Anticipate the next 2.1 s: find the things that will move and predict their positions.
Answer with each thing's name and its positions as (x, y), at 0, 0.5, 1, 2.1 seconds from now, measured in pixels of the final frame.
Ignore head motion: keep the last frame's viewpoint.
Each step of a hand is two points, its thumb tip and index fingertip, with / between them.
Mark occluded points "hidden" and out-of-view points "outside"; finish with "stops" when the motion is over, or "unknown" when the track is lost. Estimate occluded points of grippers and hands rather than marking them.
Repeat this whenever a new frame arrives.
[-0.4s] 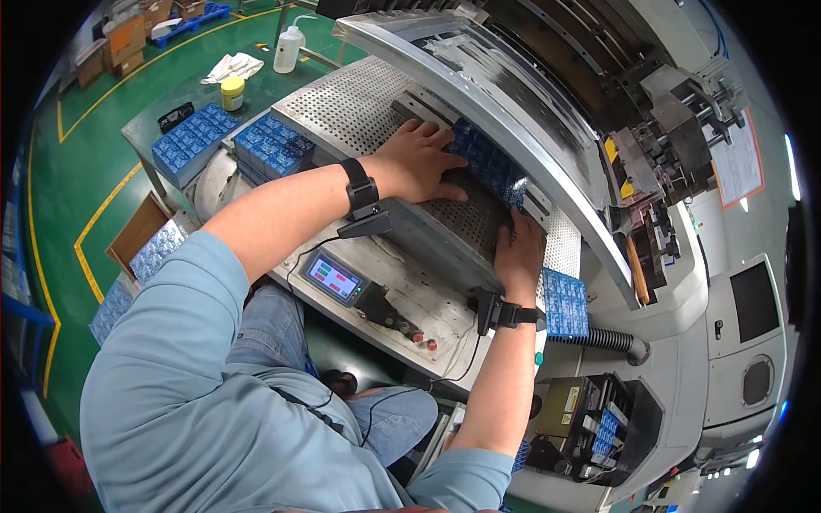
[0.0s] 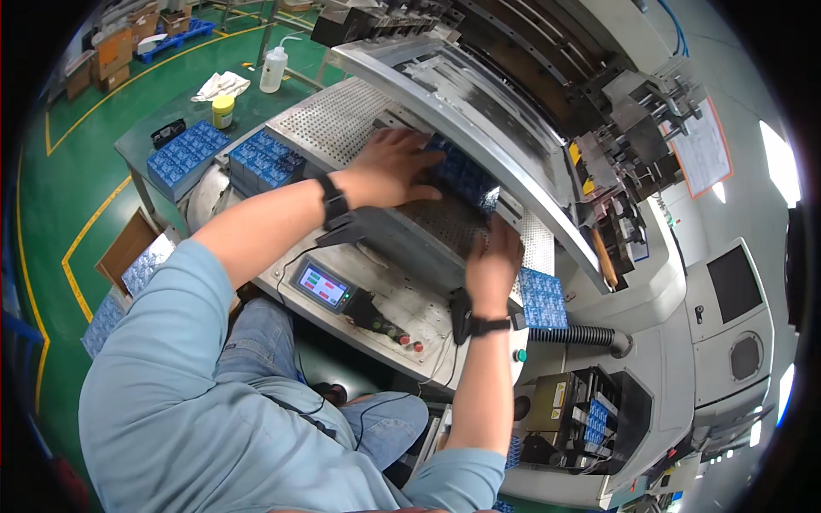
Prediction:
blue circuit board panel: (543, 300) (543, 300) (543, 300) (582, 386)
left hand: (434, 193)/(437, 155) (266, 115)/(266, 106) (271, 136)/(274, 124) (254, 128)/(262, 119)
right hand: (481, 234)/(494, 217) (509, 349)/(517, 346) (517, 351)/(523, 351) (578, 420)/(574, 421)

